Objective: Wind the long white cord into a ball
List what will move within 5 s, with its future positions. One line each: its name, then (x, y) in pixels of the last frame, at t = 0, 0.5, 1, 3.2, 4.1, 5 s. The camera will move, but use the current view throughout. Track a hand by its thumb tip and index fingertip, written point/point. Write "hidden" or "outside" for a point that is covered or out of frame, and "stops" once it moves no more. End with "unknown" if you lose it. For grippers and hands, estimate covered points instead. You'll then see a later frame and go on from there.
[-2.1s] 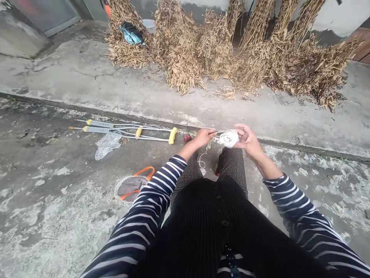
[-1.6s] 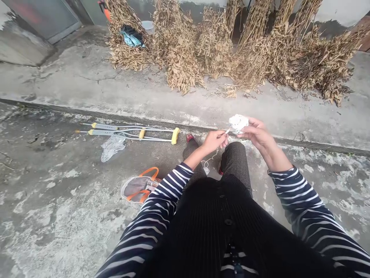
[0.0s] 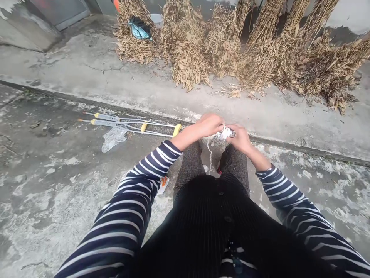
white cord bundle: (225, 134) (245, 116) (232, 131) (271, 71) (251, 103) (248, 115)
left hand: (223, 128)/(219, 132) (219, 135)/(220, 138) (223, 132)/(221, 136) (222, 113)/(224, 104) (224, 142)/(225, 145) (234, 125)/(235, 129)
right hand: (226, 139)/(223, 129) (242, 124)/(246, 115) (235, 135)/(236, 127) (275, 71)/(277, 61) (246, 111)/(256, 100) (250, 120)/(252, 115)

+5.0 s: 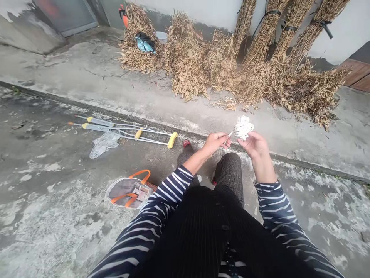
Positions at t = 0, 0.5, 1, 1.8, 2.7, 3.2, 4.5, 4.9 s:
white cord bundle: (243, 127) (248, 130) (243, 129) (252, 125) (232, 138) (230, 140) (337, 44) (238, 125)
left hand: (230, 136)/(231, 140) (219, 152)/(218, 153) (218, 151)/(215, 156) (213, 153)/(213, 155) (224, 145)/(222, 150) (221, 141)/(222, 146) (217, 144)/(217, 143) (234, 130)/(235, 130)
right hand: (245, 132)/(247, 128) (250, 135)/(251, 128) (242, 134)/(247, 126) (251, 132)/(256, 123) (232, 145)/(237, 132) (233, 146)/(231, 136) (303, 72)/(323, 52) (239, 131)/(237, 120)

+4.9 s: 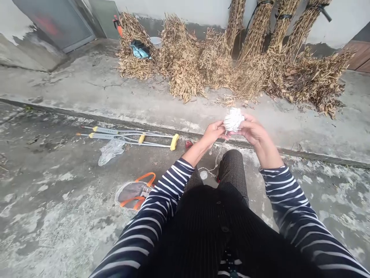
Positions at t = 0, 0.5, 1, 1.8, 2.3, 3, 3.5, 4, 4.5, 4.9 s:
white cord bundle: (234, 120) (256, 105) (223, 152) (325, 61) (327, 44) (242, 103) (248, 113) (349, 55) (271, 93) (256, 98)
left hand: (231, 126)/(232, 126) (221, 149)/(220, 151) (215, 127)/(216, 131) (215, 143)/(214, 145) (210, 145)/(211, 143) (225, 122)/(227, 127) (225, 133)/(226, 136) (215, 149)/(215, 153) (235, 128)/(237, 118) (240, 125)/(239, 129)
right hand: (235, 127)/(233, 115) (253, 112)/(259, 102) (227, 159)/(221, 143) (300, 76)/(325, 66) unknown

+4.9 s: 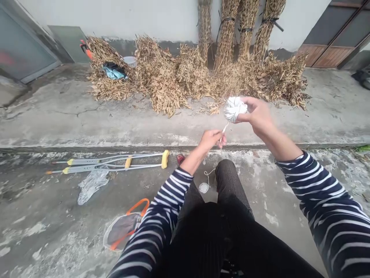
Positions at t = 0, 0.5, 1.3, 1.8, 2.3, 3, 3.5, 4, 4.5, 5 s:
white cord bundle: (235, 109) (223, 140) (234, 114) (259, 91) (269, 35) (233, 102) (264, 85) (228, 107) (233, 112) (220, 145)
left hand: (226, 135)/(226, 139) (207, 137)/(205, 143) (212, 149)/(213, 152) (202, 153)/(203, 155) (198, 142)/(198, 136) (217, 136)/(220, 137) (202, 155)/(203, 160) (217, 131)/(215, 120) (222, 147)/(221, 149) (213, 138)/(213, 142)
right hand: (233, 118)/(234, 106) (227, 140)/(220, 132) (235, 123)/(233, 111) unknown

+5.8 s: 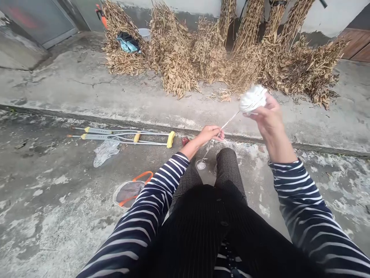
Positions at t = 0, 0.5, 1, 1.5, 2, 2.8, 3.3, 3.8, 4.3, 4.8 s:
white cord bundle: (253, 100) (324, 56) (295, 68) (243, 105) (249, 134) (232, 144) (250, 125) (257, 122) (251, 129) (250, 135)
left hand: (224, 130)/(223, 134) (216, 140)/(215, 141) (206, 133)/(207, 128) (237, 118)/(236, 117) (218, 137)/(216, 138) (228, 142)/(229, 140) (214, 149)/(212, 154) (219, 148)/(221, 143) (233, 138)/(234, 139) (232, 143)/(236, 139)
right hand: (247, 111)/(254, 95) (310, 67)/(325, 51) (285, 83)/(303, 59) (240, 113)/(243, 99) (249, 139)/(247, 122) (232, 150)/(232, 137) (247, 132)/(253, 122) (254, 128)/(253, 115) (250, 134)/(246, 120) (249, 139)/(246, 123)

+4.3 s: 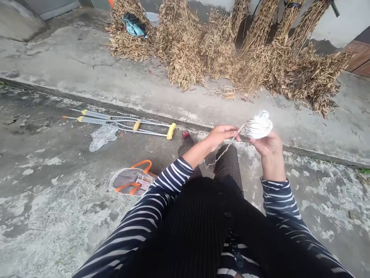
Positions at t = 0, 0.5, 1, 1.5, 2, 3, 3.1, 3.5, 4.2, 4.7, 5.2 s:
white cord bundle: (258, 126) (257, 131) (255, 126) (249, 120) (238, 122) (250, 117) (247, 117) (244, 115) (238, 113) (234, 117) (224, 134)
left hand: (241, 132)/(241, 134) (239, 137)/(242, 134) (235, 142)/(237, 142) (232, 141)/(233, 143) (232, 136)/(233, 138) (238, 133)/(234, 136) (237, 136)/(234, 138) (233, 141)/(233, 143) (227, 138)/(224, 139) (227, 138)/(225, 141) (221, 130)/(221, 133)
right hand: (257, 131)/(254, 117) (256, 136)/(254, 119) (254, 132)/(254, 117) (248, 125)/(250, 115) (234, 129)/(242, 117) (244, 125)/(252, 112) (243, 126)/(249, 112) (241, 122)/(245, 109) (236, 119)/(239, 108) (230, 122)/(233, 112) (226, 139)/(222, 128)

